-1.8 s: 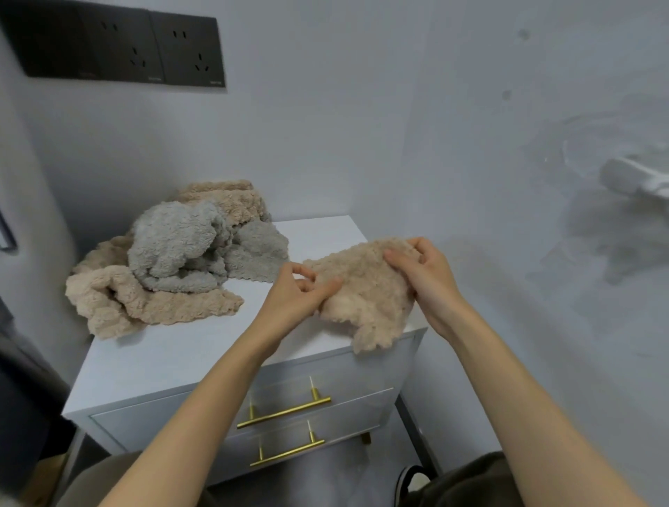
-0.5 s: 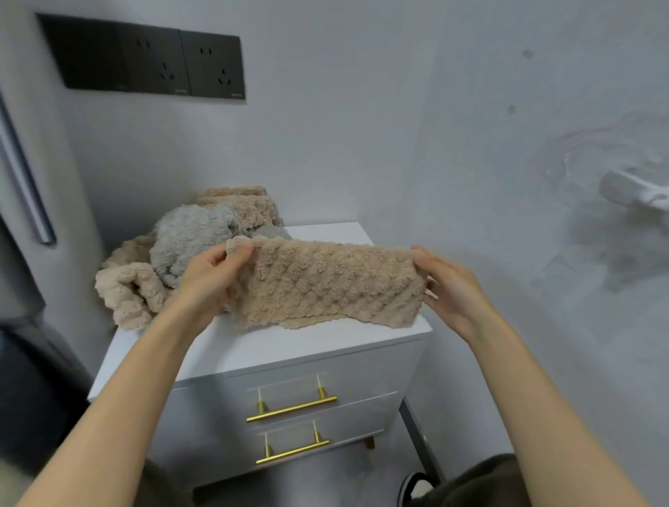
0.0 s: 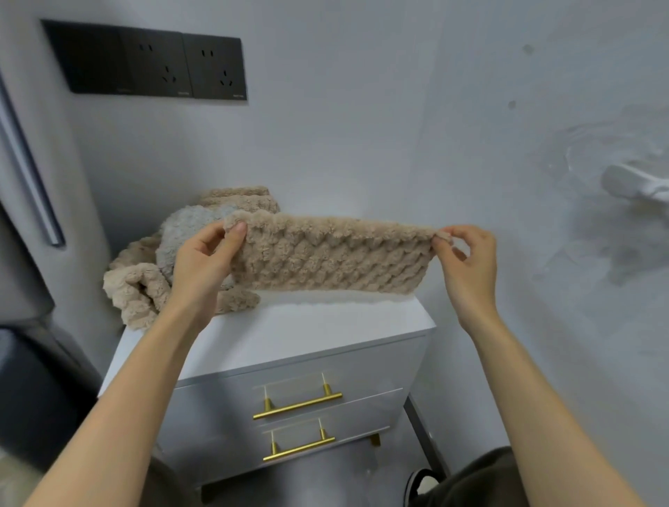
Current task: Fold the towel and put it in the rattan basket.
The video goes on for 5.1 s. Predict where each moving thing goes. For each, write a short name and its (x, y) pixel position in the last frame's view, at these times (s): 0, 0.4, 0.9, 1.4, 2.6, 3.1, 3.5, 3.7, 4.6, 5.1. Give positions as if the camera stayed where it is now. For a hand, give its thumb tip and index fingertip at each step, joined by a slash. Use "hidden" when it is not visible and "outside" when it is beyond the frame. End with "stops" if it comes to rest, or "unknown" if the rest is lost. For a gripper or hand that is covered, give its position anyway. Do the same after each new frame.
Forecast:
beige textured towel: (332, 254) (344, 285) (339, 287) (342, 287) (344, 290) (346, 283) (339, 287) (336, 288) (340, 289) (343, 285)
left hand: (244, 225)/(251, 228) (272, 254)/(272, 238) (271, 285)/(251, 307) (264, 269)/(253, 287) (278, 283)/(269, 286) (323, 309)/(311, 295) (329, 320)/(325, 334) (316, 326)/(287, 340) (321, 346)/(331, 314) (310, 293)/(296, 323)
right hand: (439, 234)/(439, 231) (424, 243)/(427, 239) (407, 288)/(426, 308) (427, 275)/(429, 281) (417, 274)/(416, 274) (390, 237)/(385, 234) (370, 247)/(362, 224) (372, 276)/(352, 264) (386, 322)/(383, 328) (387, 296)/(388, 310)

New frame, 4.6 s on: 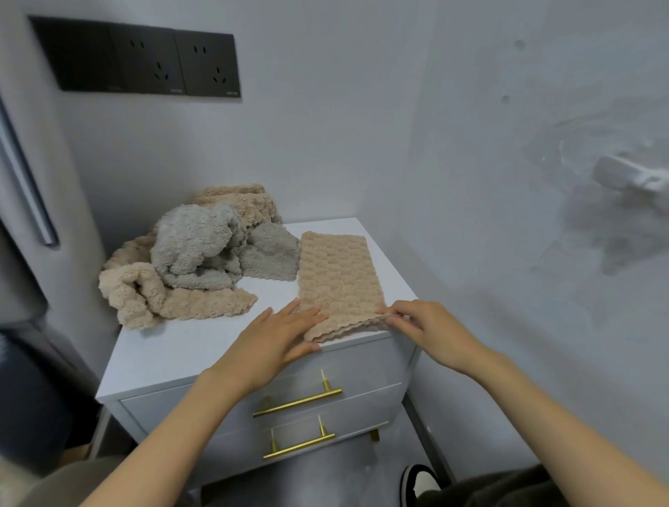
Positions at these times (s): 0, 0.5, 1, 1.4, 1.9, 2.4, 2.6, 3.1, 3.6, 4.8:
left hand: (322, 342)/(330, 310) (309, 290)/(296, 319) (305, 294)/(295, 314) (318, 312)/(334, 300) (317, 318)/(327, 298) (308, 303)/(298, 320) (309, 300)/(295, 315) (320, 301)/(331, 298) (325, 312)/(335, 293) (308, 289)/(305, 285)
right hand: (385, 316)/(382, 323) (385, 291)/(387, 305) (385, 292)/(386, 295) (366, 310)/(356, 306) (382, 315)/(365, 296) (384, 295)/(383, 303) (381, 292)/(384, 299) (380, 300)/(369, 290) (377, 313)/(364, 293) (382, 289)/(388, 285)

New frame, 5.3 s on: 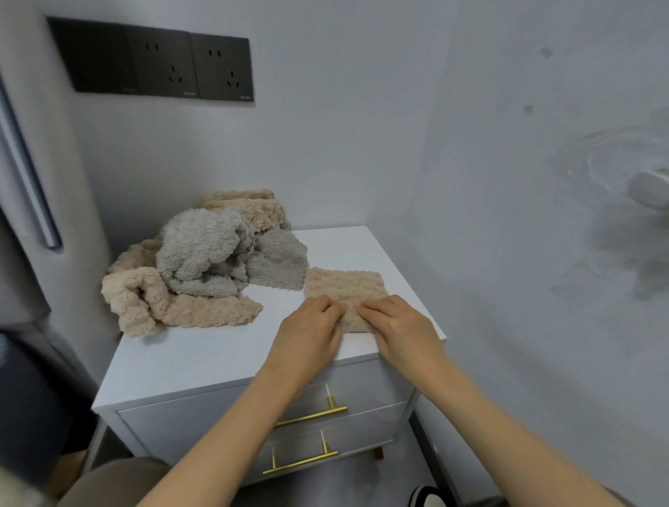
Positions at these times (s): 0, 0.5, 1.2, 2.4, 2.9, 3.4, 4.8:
beige textured towel: (346, 295) (348, 299) (353, 312) (350, 304) (351, 303) (357, 306) outside
left hand: (334, 333)/(342, 316) (321, 317)/(335, 295) (322, 298)/(313, 301) (328, 300)/(333, 290) (329, 293)/(315, 299) (336, 292)/(327, 283) outside
right hand: (374, 326)/(359, 310) (391, 325)/(372, 299) (389, 302)/(392, 305) (378, 303)/(367, 292) (372, 295)/(393, 307) (376, 303)/(384, 305) outside

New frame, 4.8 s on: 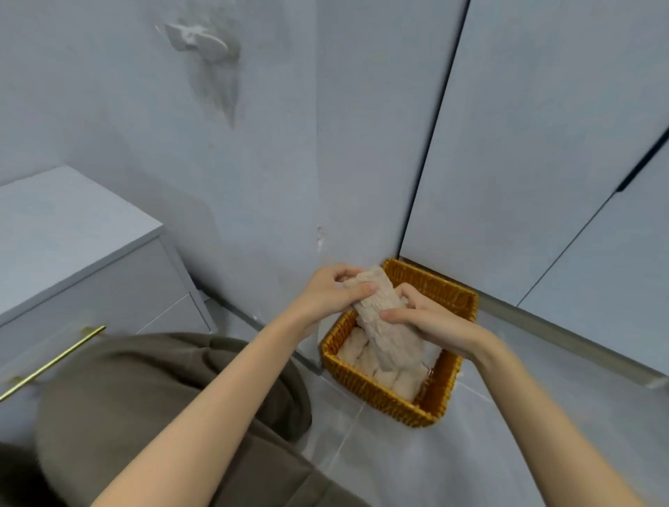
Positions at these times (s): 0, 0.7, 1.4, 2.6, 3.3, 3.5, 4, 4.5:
beige textured towel: (385, 319) (401, 338) (356, 340) (352, 346) (342, 341) (342, 341) hidden hidden
left hand: (379, 285)/(370, 274) (349, 344)/(351, 335) (334, 339)/(334, 329) (331, 336)/(335, 329) (313, 299)/(318, 293) (282, 273)/(289, 265) outside/(3, 208) outside
right hand: (373, 314)/(383, 307) (394, 339)/(406, 348) (355, 338)/(359, 349) (339, 360)/(360, 332) (335, 311)/(329, 305) (305, 286)/(294, 279) (82, 221)/(60, 213) (13, 280)/outside

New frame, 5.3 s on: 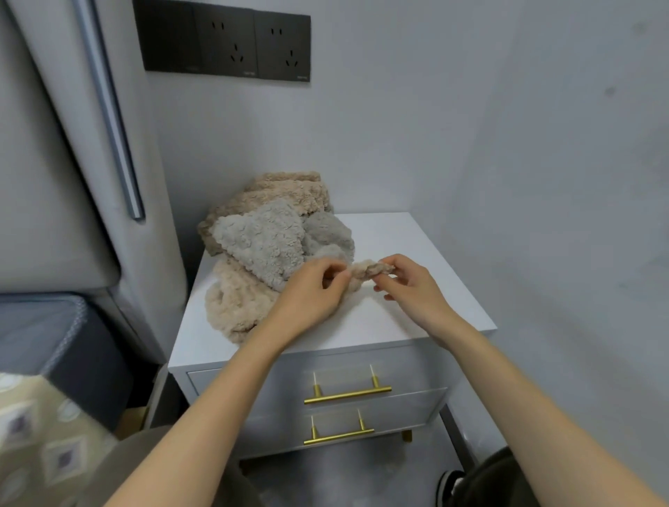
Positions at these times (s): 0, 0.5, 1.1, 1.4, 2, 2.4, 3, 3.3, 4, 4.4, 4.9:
beige textured towel: (251, 298) (388, 314) (408, 320) (424, 301) (405, 323) (417, 316) (431, 290) (407, 296) (408, 298) (419, 296) (420, 294)
left hand: (348, 268)/(350, 277) (337, 266)/(331, 247) (371, 290)/(351, 272) (367, 260)/(347, 239) (343, 283)/(346, 258) (328, 267)/(328, 244) (326, 225)/(320, 239) (325, 244)/(320, 236) (326, 294)/(304, 286) (327, 264)/(321, 256) (349, 283)/(352, 284)
right hand: (377, 275)/(372, 274) (494, 258)/(490, 243) (489, 259)/(465, 286) (492, 285)/(516, 273) (488, 302)/(506, 271) (492, 287)/(502, 257) (532, 241)/(530, 252) (480, 256)/(485, 254) (473, 316)/(492, 345) (503, 279)/(500, 284) (508, 288)/(510, 293)

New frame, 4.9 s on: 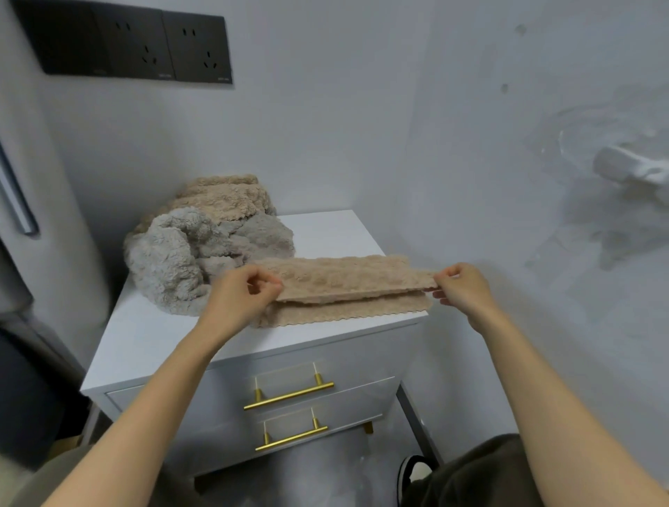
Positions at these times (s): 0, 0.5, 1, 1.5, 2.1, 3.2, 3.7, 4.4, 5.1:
beige textured towel: (341, 289) (341, 290) (337, 292) (342, 295) (338, 293) (338, 296) (334, 300) (341, 290) (324, 286)
left hand: (280, 284)/(283, 285) (268, 304)/(274, 306) (261, 316)/(269, 315) (324, 291)/(329, 287) (357, 310)/(377, 285) (311, 279)/(307, 259) (288, 271)/(283, 266) (306, 290)/(298, 299) (293, 296)/(274, 275)
right hand: (437, 276)/(438, 280) (436, 295)/(437, 305) (423, 289)/(428, 286) (424, 277)/(427, 289) (399, 254)/(402, 261) (356, 281)/(359, 262) (409, 288)/(415, 274) (390, 232)/(374, 224) (346, 274)/(332, 272)

